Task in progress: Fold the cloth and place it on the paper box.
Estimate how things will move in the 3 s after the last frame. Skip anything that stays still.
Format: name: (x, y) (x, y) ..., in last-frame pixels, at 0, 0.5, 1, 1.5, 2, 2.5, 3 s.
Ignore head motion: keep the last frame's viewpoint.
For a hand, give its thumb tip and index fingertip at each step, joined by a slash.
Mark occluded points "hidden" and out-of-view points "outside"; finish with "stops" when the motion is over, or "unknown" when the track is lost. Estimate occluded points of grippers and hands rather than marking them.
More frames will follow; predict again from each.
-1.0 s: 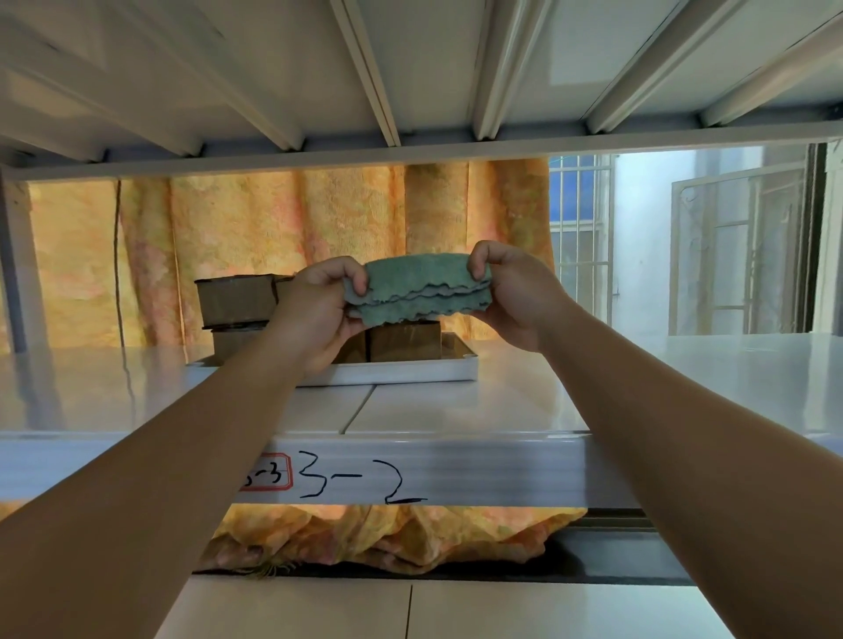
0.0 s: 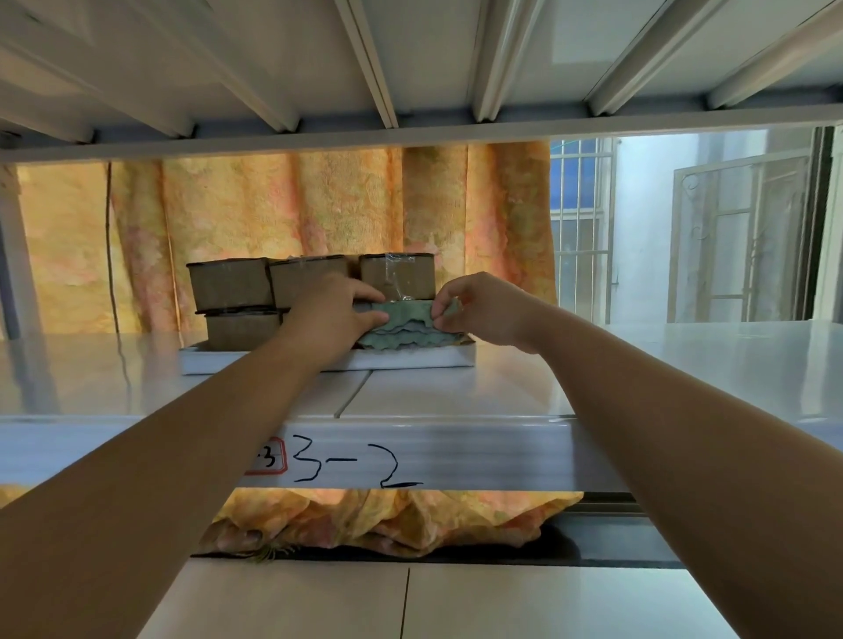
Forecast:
folded green cloth: (407, 325) (405, 331) (414, 342) (407, 340) (407, 343) (414, 340) (444, 340)
left hand: (388, 308)/(383, 290) (383, 328)/(381, 325) (409, 350)/(399, 356) (380, 332)/(394, 337) (351, 340)/(390, 361) (368, 311)/(366, 331) (417, 330)/(402, 322)
right hand: (435, 323)/(432, 323) (424, 336)/(438, 347) (440, 330)/(456, 349) (437, 339)/(459, 353) (424, 339)/(453, 356) (448, 309)/(453, 326) (455, 337)/(478, 341)

